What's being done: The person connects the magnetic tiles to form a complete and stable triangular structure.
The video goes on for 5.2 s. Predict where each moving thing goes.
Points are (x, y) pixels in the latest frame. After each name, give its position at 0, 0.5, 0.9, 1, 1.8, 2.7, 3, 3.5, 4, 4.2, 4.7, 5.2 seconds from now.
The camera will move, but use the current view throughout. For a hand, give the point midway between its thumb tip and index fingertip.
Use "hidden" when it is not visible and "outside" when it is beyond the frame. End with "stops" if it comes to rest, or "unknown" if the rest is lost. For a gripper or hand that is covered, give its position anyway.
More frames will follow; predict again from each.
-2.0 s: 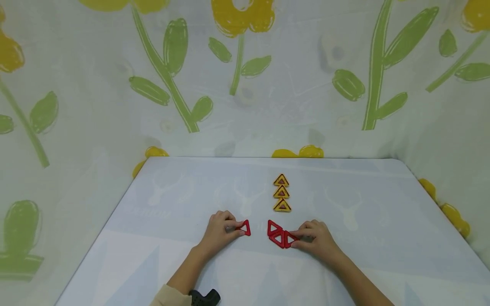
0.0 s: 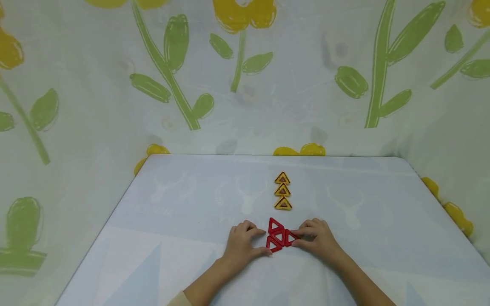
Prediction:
red and yellow triangular magnetic tile: (273, 245) (273, 250) (277, 251) (277, 251) (282, 247) (281, 247) (281, 247) (281, 247) (286, 245) (288, 245) (290, 240) (291, 237)
red and yellow triangular magnetic tile: (274, 226) (272, 230) (271, 231) (270, 230) (272, 227) (276, 228) (277, 229) (278, 229) (277, 233) stops
red and yellow triangular magnetic tile: (289, 238) (289, 239) (289, 236) (290, 235) (292, 228) (289, 227) (287, 228) (284, 229) (284, 232) (282, 231) hidden hidden
left hand: (268, 245) (268, 229) (268, 232) (267, 231) (267, 230) (272, 231) (275, 233) (276, 233) (275, 231) (276, 233) (273, 236) (272, 237)
right hand: (291, 239) (290, 239) (290, 239) (291, 237) (294, 231) (291, 234) (289, 234) (286, 235) (282, 241) (282, 244) (285, 240) (290, 240)

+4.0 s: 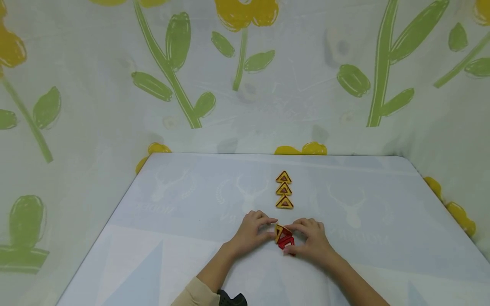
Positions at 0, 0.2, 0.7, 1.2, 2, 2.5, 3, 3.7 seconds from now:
red and yellow triangular magnetic tile: (287, 244) (289, 244) (291, 239) (292, 236) (292, 232) (288, 232) (288, 227) hidden
red and yellow triangular magnetic tile: (279, 232) (278, 234) (278, 236) (279, 234) (279, 233) (282, 233) (283, 229) (286, 222)
right hand: (283, 240) (283, 242) (286, 239) (291, 238) (292, 237) (289, 235) (288, 233) (291, 228)

